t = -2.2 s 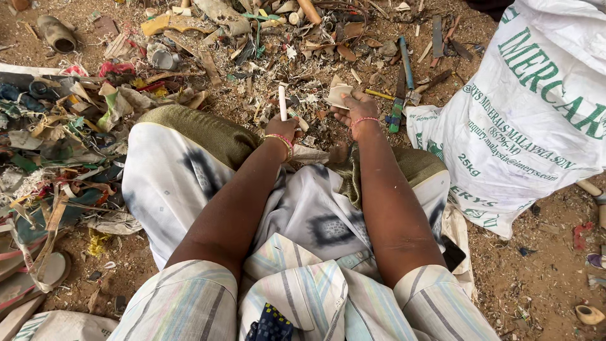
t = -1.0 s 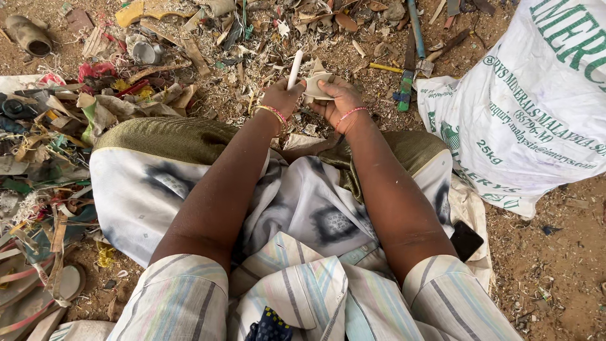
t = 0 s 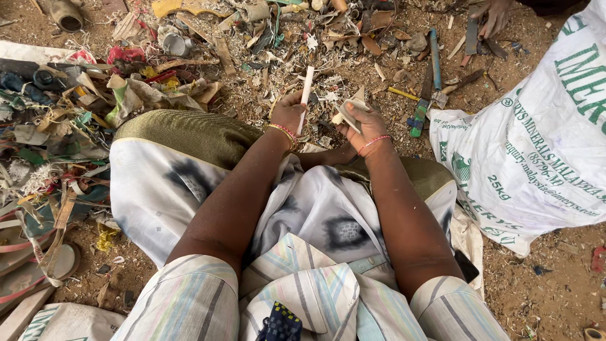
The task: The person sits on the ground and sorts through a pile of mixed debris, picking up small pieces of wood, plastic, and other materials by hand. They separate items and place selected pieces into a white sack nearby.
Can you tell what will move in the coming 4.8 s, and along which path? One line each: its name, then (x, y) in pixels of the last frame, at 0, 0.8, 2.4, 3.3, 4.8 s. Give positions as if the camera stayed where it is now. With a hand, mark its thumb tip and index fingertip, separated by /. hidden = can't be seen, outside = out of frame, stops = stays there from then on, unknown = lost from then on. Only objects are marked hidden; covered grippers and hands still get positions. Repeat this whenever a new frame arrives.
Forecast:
white plastic stick: (306, 97) (327, 111) hidden hidden hidden
flat beige plastic scraps: (351, 111) (359, 105) outside hidden hidden
left hand: (308, 100)/(310, 88) (317, 120)/(317, 114) (315, 90)/(321, 88) (298, 96)/(294, 83) (302, 144)/(300, 113)
right hand: (350, 105)/(346, 102) (360, 98)/(363, 93) outside (317, 146)/(299, 115) (325, 146)/(325, 112)

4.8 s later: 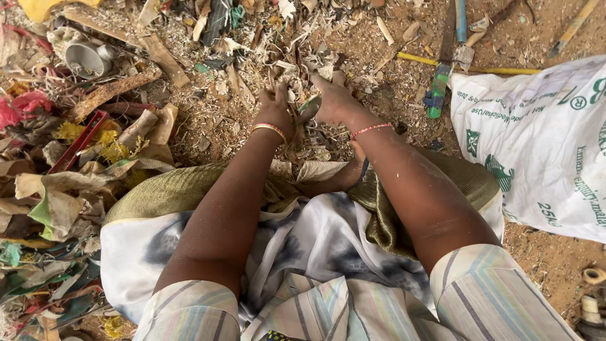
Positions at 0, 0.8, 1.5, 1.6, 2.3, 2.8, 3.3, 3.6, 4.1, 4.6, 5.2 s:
handful of mixed shredded debris: (303, 102) outside hidden hidden hidden hidden hidden hidden hidden hidden hidden
long thin yellow strip: hidden (341, 123) (97, 284) (78, 299) stops
short cream flat stick: hidden hidden hidden hidden hidden hidden hidden hidden (299, 65) (306, 101) (318, 91)
left hand: (292, 123)/(281, 82) (322, 29)/outside (24, 194)/outside (62, 165)/outside (250, 71)/(236, 60) (245, 63)/(233, 59) (193, 9)/outside (175, 13)/(162, 7) outside (195, 4)/(182, 2) outside
right hand: (319, 122)/(312, 75) (317, 18)/outside (182, 87)/(147, 44) (239, 58)/(219, 19) (339, 74)/(337, 52) (287, 74)/(287, 38) (329, 98)/(329, 74) (267, 71)/(263, 34) (324, 92)/(324, 84) (249, 56)/(241, 25) (334, 83)/(327, 69)

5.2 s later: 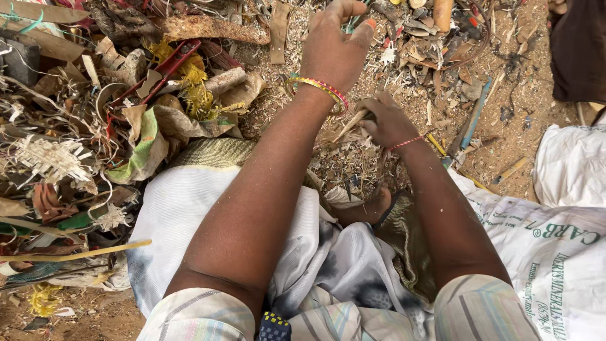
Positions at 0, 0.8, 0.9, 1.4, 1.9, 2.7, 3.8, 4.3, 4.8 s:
short cream flat stick: (350, 125) (356, 125) (361, 118) hidden hidden hidden hidden hidden hidden
dark grey ribbed piece: hidden hidden hidden (342, 111) (310, 64) (313, 57) (305, 61) (300, 63) (297, 66)
left hand: (370, 23)/(359, 12) (351, 132)/(343, 113) (346, 129)/(338, 113) (339, 114)/(334, 116) (310, 67)/(313, 71) (312, 64)/(316, 65) (306, 66)/(308, 68) (299, 69)/(300, 71) (297, 73)/(298, 76)
right hand: (362, 124)/(362, 110) (373, 135)/(373, 125) (376, 133)/(380, 110) (369, 110)/(371, 98) (389, 114)/(392, 113) (295, 130)/(295, 114) unknown

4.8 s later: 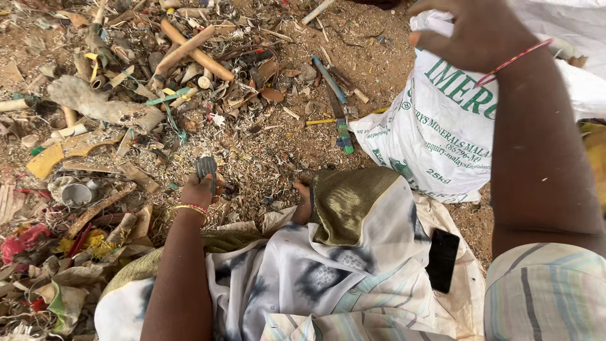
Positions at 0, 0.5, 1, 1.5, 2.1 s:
dark grey ribbed piece: (205, 171) (205, 177) (209, 179) (235, 151) (418, 106)
white sack with green print: (454, 109) (454, 109) (454, 109) (496, 106) (504, 100)
left hand: (209, 174)/(214, 175) (209, 180)/(213, 181) (211, 183)/(214, 182) (236, 155)/(240, 154) (418, 114)/(417, 111)
right hand: (417, 42)/(422, 13) (313, 183)/(309, 169) (318, 154)/(315, 136) (500, 101)/(545, 72) (442, 165)/(447, 147)

